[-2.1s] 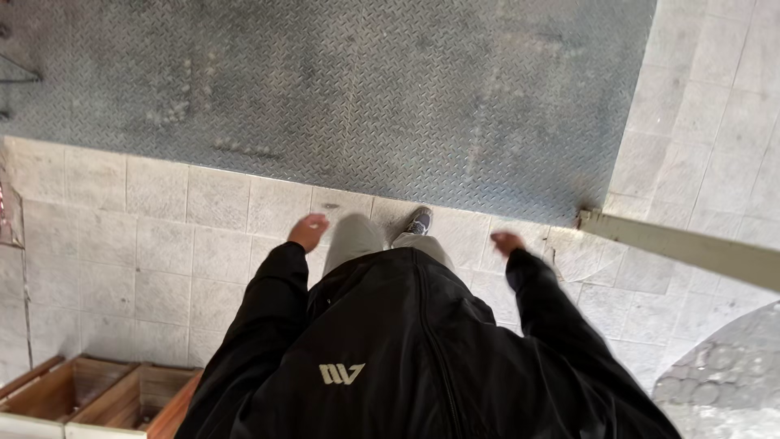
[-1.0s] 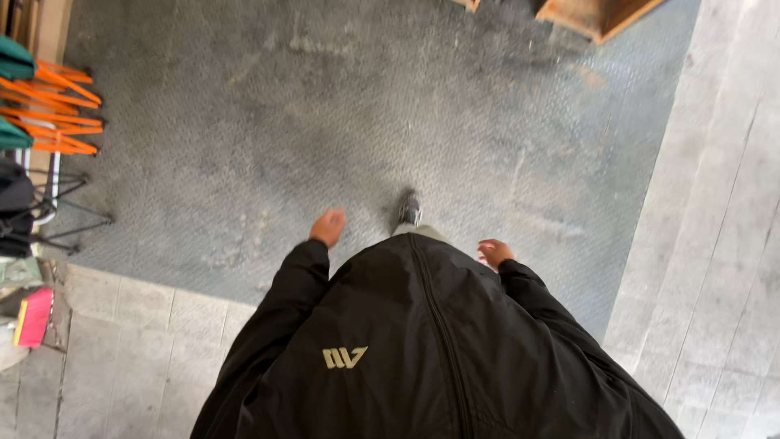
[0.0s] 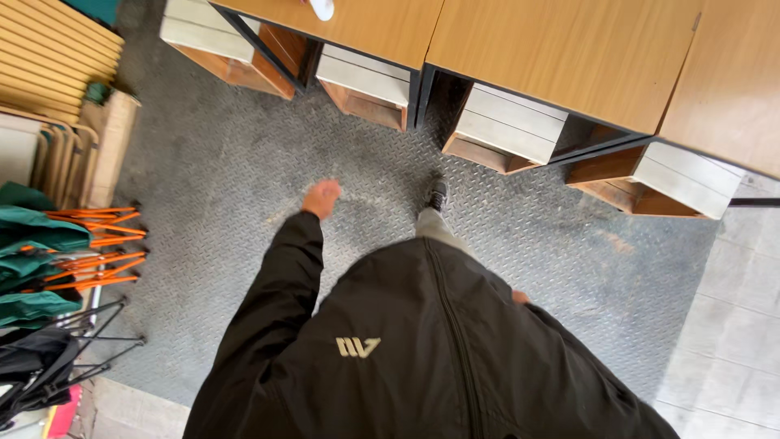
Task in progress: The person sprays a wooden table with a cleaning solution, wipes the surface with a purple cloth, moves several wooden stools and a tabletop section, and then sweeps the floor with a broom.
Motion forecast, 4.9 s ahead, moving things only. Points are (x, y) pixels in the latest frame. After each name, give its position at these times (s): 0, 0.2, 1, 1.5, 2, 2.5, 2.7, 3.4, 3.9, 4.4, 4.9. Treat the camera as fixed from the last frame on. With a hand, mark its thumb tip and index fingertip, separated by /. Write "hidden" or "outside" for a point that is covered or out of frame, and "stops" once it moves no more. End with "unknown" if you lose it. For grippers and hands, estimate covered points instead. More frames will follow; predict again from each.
white spray bottle with orange trigger: (322, 7) (322, 7) (335, 26) (307, 32) (304, 31) (314, 25) (316, 17) (329, 28) (317, 34) (393, 2) (389, 5)
left hand: (343, 187)/(339, 183) (349, 158)/(346, 157) outside outside outside outside outside outside outside outside outside
right hand: (493, 283)/(492, 293) (494, 177)/(493, 189) outside outside outside outside outside outside outside outside outside

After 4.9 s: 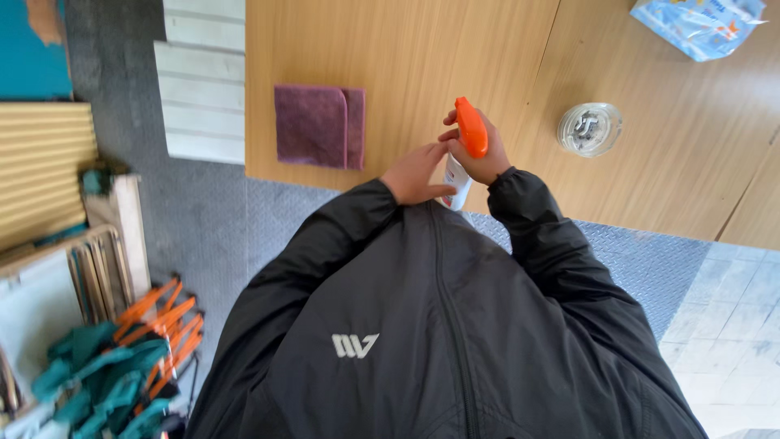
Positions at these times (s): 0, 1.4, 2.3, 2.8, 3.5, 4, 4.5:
white spray bottle with orange trigger: (462, 162) (465, 190) (513, 179) stops
purple cloth: (319, 126) (259, 80) outside outside (523, 17) outside (503, 48)
left hand: (448, 191)/(447, 148) (272, 115)/(266, 99) outside (500, 43)/(521, 8) (521, 63)/(541, 30) (305, 17)/outside (510, 85)/(524, 54)
right hand: (451, 145)/(454, 112) (454, 153)/(461, 144) (513, 133)/(506, 138) stops

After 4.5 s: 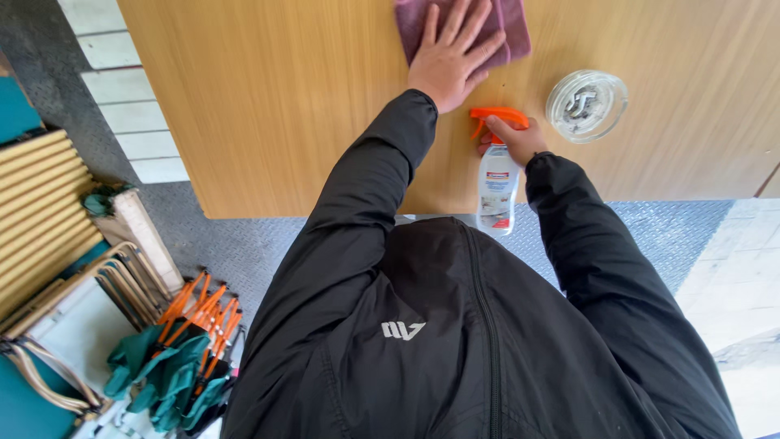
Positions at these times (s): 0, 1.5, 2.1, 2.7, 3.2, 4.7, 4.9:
white spray bottle with orange trigger: (497, 176) (473, 279) (504, 299) (583, 295) (559, 255) (404, 180) (407, 176)
purple cloth: (463, 24) (214, 172) (260, 166) (475, 212) (306, 334) (249, 183) (249, 176)
left hand: (481, 69)/(493, 26) (260, 176)/(240, 152) (304, 171)/(286, 146) (460, 231)/(473, 218) (290, 320)/(278, 318) (284, 205)/(275, 181) (282, 201)/(273, 175)
right hand: (491, 121)/(487, 123) (465, 247)/(468, 240) (504, 266)/(506, 261) (582, 267)/(578, 261) (543, 231)/(540, 225) (400, 189)/(415, 159) (399, 192)/(419, 155)

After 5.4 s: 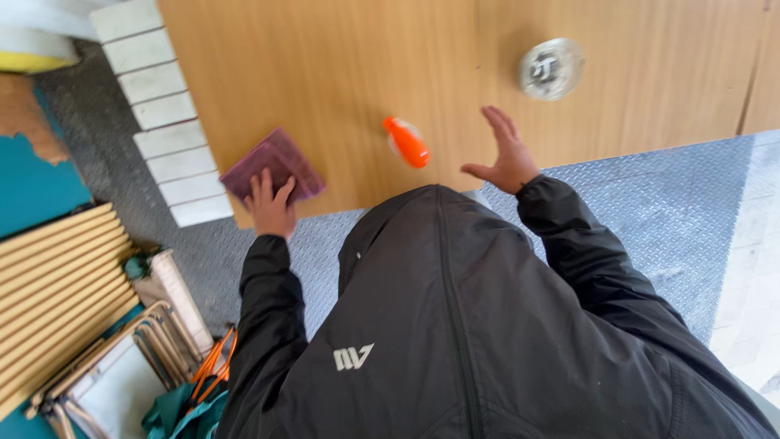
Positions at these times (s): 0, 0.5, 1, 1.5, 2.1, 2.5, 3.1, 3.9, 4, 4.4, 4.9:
glass ashtray: (551, 69) (547, 66) (501, 47) outside outside stops
wooden table: (329, 98) (329, 98) (329, 98) (329, 98) (329, 98) (334, 60) (329, 53) (335, 61) (326, 66) (331, 121) (308, 139)
left hand: (294, 203)/(291, 179) (379, 179)/(366, 150) (364, 195)/(357, 177) (311, 251)/(307, 244) (272, 229)/(273, 224) (248, 201)/(263, 203) (240, 199)/(260, 196) (236, 193)/(257, 189) (236, 194)/(257, 191) (243, 198)/(263, 196) (299, 226)/(308, 221)
right hand: (467, 169)/(488, 109) (535, 104)/(564, 29) (496, 83)/(513, 6) outside (375, 17)/outside (452, 178)/(446, 192) (448, 170)/(440, 184) (449, 169)/(442, 180) (448, 169)/(442, 179) (448, 171)/(441, 176) (494, 300)/(497, 292)

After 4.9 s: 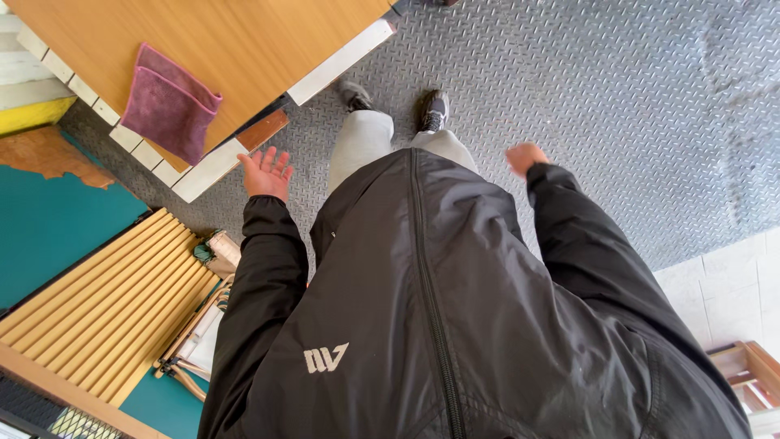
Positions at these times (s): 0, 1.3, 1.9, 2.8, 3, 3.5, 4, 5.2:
wooden table: (201, 55) outside outside outside outside outside stops
left hand: (237, 155)/(260, 151) (184, 146)/(209, 139) (185, 143)/(201, 141) (234, 108)/(236, 112) (259, 99)/(264, 104) (340, 75)/(334, 78) (330, 110)/(328, 108) (344, 148)/(346, 149)
right hand: (505, 170)/(507, 160) (367, 38)/(373, 32) (358, 39)/(372, 31) (379, 20)/(377, 43) (394, 21)/(394, 49) outside outside outside

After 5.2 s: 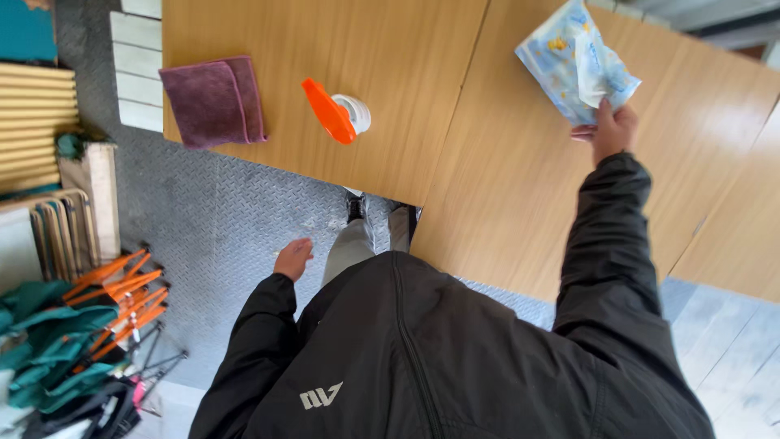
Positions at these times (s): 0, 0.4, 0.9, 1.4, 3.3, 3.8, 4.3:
purple cloth: (214, 102) (214, 102) (214, 94) (339, 268) (607, 166) (496, 153) (541, 240)
blue tissue pack: (576, 67) hidden hidden hidden outside stops
left hand: (312, 237)/(311, 233) (284, 204)/(281, 198) (222, 153)/(218, 122) (318, 221)/(323, 215) (437, 155)/(426, 157) (426, 156)/(416, 156) (314, 218)/(319, 221)
right hand: (604, 99)/(596, 100) outside (395, 204)/(390, 195) (313, 231)/(336, 180) (581, 177)/(585, 151) (457, 164)/(471, 132) (535, 212)/(532, 215)

